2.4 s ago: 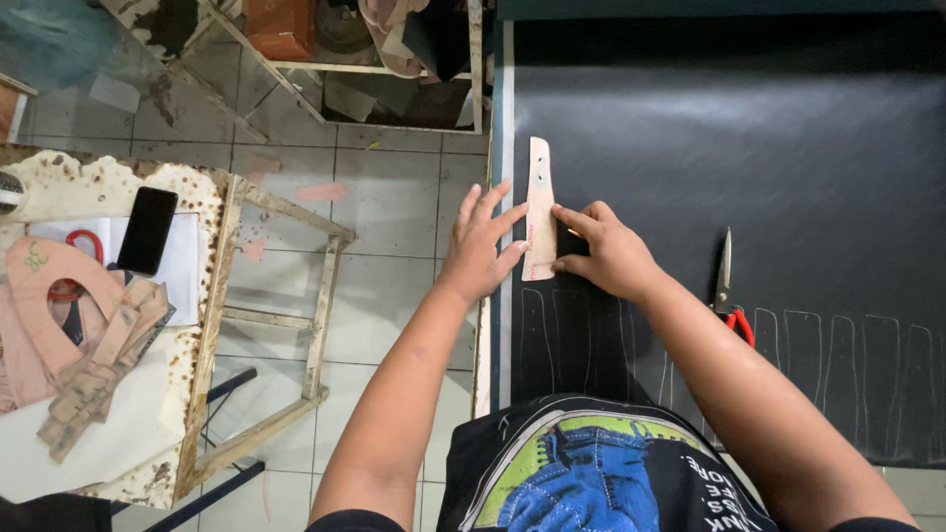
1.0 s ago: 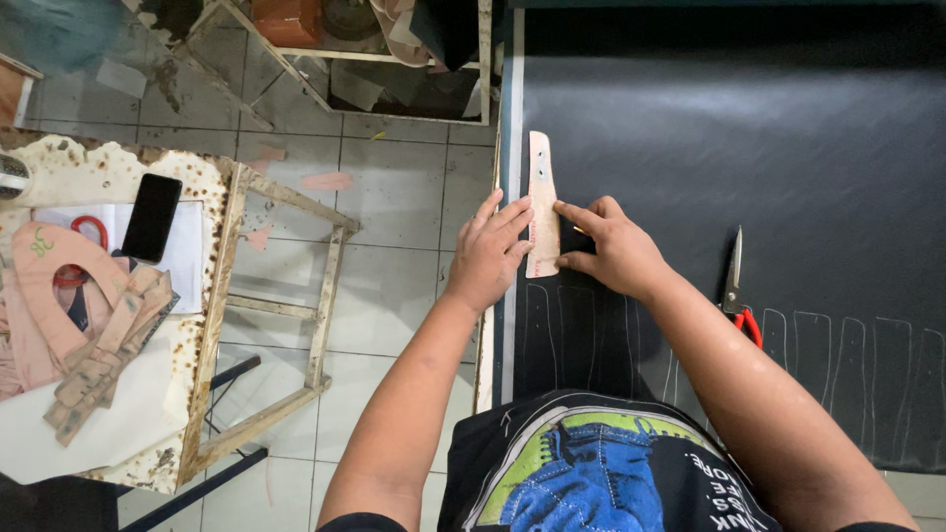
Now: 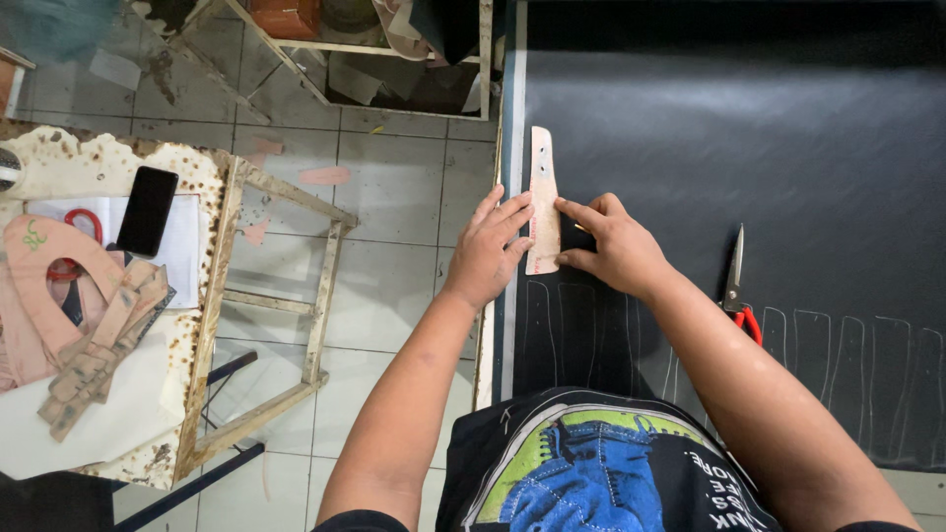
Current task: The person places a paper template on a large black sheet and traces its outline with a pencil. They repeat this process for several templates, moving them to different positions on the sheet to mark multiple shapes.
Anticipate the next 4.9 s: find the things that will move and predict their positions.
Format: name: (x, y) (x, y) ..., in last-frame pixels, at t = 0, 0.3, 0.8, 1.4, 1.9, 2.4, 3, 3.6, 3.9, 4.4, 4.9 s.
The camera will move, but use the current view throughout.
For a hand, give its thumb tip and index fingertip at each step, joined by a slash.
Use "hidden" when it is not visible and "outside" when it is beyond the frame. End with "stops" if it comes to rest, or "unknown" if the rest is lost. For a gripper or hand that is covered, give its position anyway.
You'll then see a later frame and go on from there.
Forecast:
thin yellow pencil: (579, 228) (578, 225) (541, 226) hidden hidden (544, 111) (570, 243) (567, 267) (539, 272) (568, 162) (575, 147)
left hand: (530, 242)/(534, 209) (520, 249)/(540, 230) (597, 292)/(593, 263) (597, 285)/(592, 252) (574, 262)/(561, 229) (564, 206)/(532, 177) (534, 235)/(539, 200) (533, 238)/(538, 199) (533, 238)/(540, 199) (540, 228)/(547, 213) (547, 236)/(552, 216)
right hand: (562, 263)/(560, 200) (566, 260)/(561, 203) (529, 242)/(529, 234) (529, 264)/(526, 255) (537, 157)/(535, 161) (539, 115)/(540, 114) (571, 247)/(568, 243) (563, 272)/(560, 264) (536, 279)/(534, 271) (567, 162)/(568, 155) (568, 148)/(568, 139)

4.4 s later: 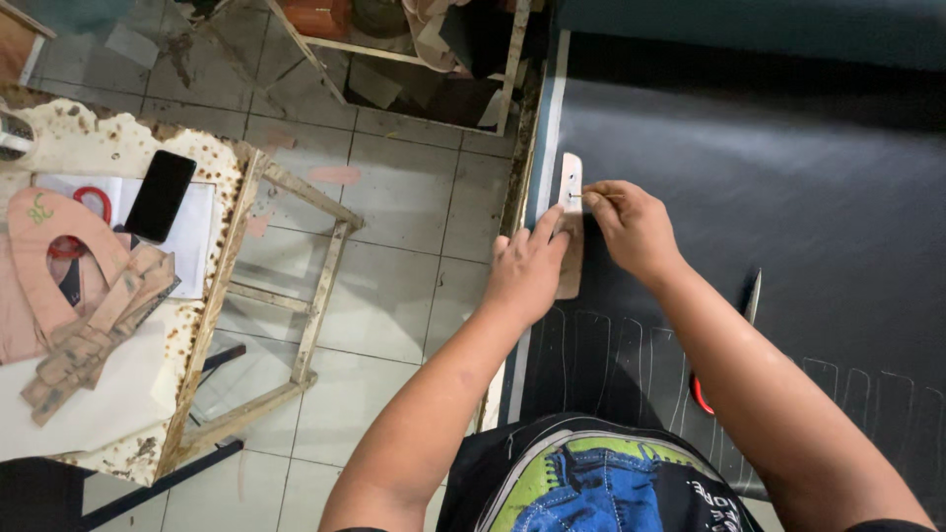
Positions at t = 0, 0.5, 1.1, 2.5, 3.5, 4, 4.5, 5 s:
pale pink paper template with two holes: (571, 226) (575, 227) (545, 202) (603, 232) (603, 232) (602, 225) (603, 220) (608, 220)
thin yellow pencil: (591, 195) (599, 181) (678, 233) (630, 240) (628, 242) (632, 202) (590, 232) (615, 197)
left hand: (557, 256)/(564, 242) (563, 265)/(569, 245) (520, 252)/(519, 223) (588, 264)/(601, 212) (588, 263)/(593, 194) (602, 279)/(595, 240) (608, 295)/(602, 293) (610, 270)/(605, 248)
right hand: (591, 196)/(591, 189) (593, 182)/(593, 173) (660, 246)/(646, 233) (613, 262)/(621, 231) (610, 263)/(620, 231) (630, 209)/(632, 202) (589, 232)/(595, 233) (603, 149)/(607, 145)

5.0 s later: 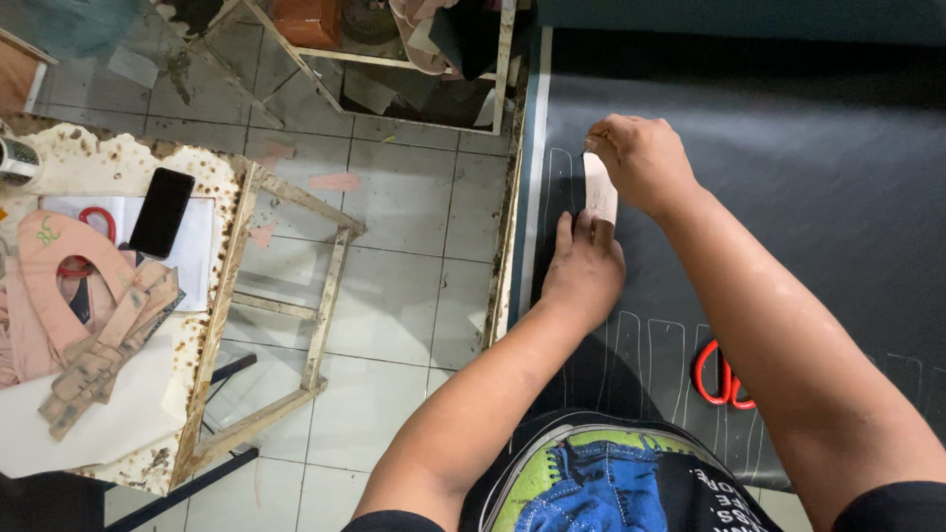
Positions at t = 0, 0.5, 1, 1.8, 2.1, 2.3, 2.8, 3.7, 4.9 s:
pale pink paper template with two holes: (600, 211) (602, 213) (601, 224) (600, 225) (600, 225) (601, 221) (600, 226) (598, 224) (636, 233)
thin yellow pencil: (605, 188) (628, 151) (617, 268) (604, 299) (600, 294) (602, 242) (610, 258) (645, 273) (669, 265)
left hand: (605, 262)/(599, 240) (601, 255)/(603, 242) (594, 274)/(598, 242) (594, 273)/(601, 228) (586, 244)/(602, 232) (584, 231)/(601, 232) (586, 244)/(598, 232) (592, 250)/(595, 228) (613, 278)/(621, 227)
right hand: (590, 140)/(594, 136) (633, 143)/(635, 143) (625, 276)/(625, 265) (602, 308)/(605, 296) (602, 302)/(604, 292) (601, 251)/(604, 243) (617, 256)/(621, 251) (648, 272)/(643, 278) (641, 268)/(656, 259)

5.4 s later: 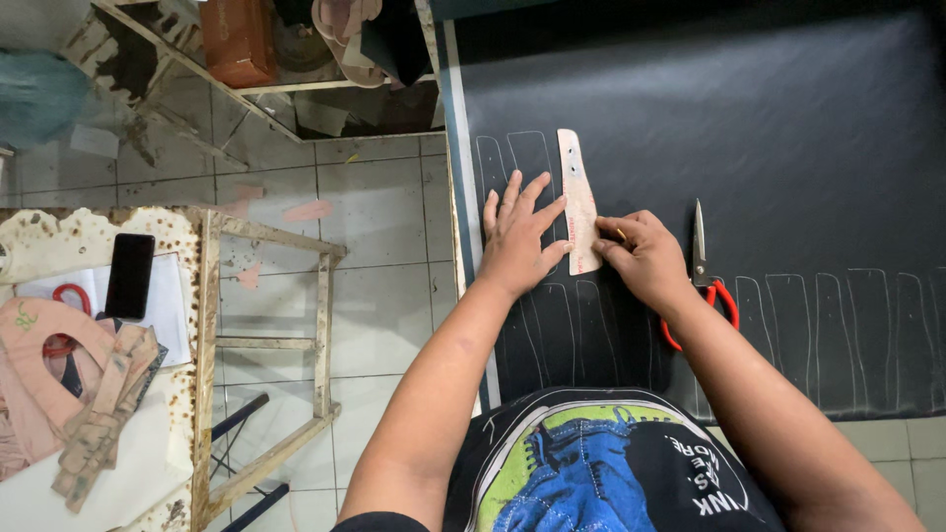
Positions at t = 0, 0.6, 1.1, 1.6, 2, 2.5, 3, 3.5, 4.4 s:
thin yellow pencil: (621, 233) (621, 236) (620, 237) (620, 234) (580, 201) (579, 161) (579, 121) (613, 245) (585, 267)
left hand: (569, 249)/(565, 201) (567, 249)/(564, 200) (568, 248)/(566, 211) (569, 247)/(576, 219) (606, 263)/(574, 211) (596, 255)/(585, 227) (593, 253)/(589, 237) (583, 244)/(586, 243) (564, 217)/(583, 205)
right hand: (598, 244)/(600, 219) (599, 244)/(598, 219) (599, 246)/(598, 220) (600, 247)/(601, 222) (577, 192)/(583, 185) (566, 174)/(571, 168) (577, 117)/(577, 113) (618, 249)/(621, 238) (584, 275)/(583, 267)

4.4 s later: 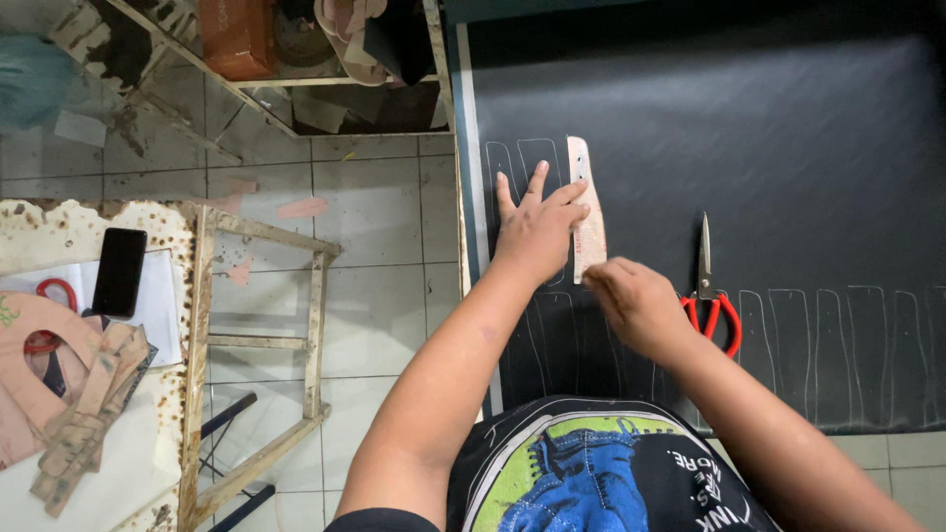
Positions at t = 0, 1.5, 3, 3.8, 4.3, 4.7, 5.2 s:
pale pink paper template with two holes: (588, 210) (587, 210) (584, 211) (628, 223) (619, 207) stops
thin yellow pencil: (590, 276) hidden hidden (659, 246) stops
left hand: (569, 225)/(588, 213) (581, 242)/(586, 210) (580, 270)/(557, 217) (608, 264)/(602, 214) (612, 249)/(602, 196) stops
right hand: (589, 285)/(588, 276) (643, 186)/(644, 179) (635, 241)/(630, 226) (641, 263)/(648, 222) (639, 256)/(638, 206) stops

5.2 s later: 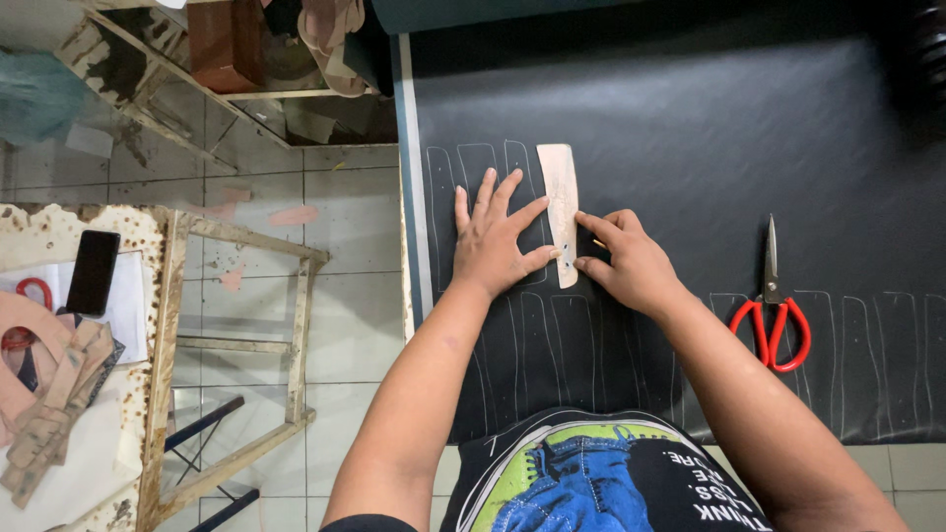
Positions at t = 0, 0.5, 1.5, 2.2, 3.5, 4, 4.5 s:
thin yellow pencil: (599, 244) (598, 245) (566, 186) (545, 176) (584, 252) (579, 286) (569, 289)
left hand: (555, 256)/(547, 203) (555, 255)/(547, 203) (589, 262)/(559, 220) (573, 270)/(566, 246) (565, 256)/(564, 234) (565, 258)/(566, 216) (563, 247)/(567, 220)
right hand: (579, 263)/(580, 213) (579, 264)/(580, 213) (568, 188)/(571, 186) (546, 176)/(544, 179) (592, 261)/(587, 251) (583, 290)/(583, 284) (572, 293)/(571, 285)

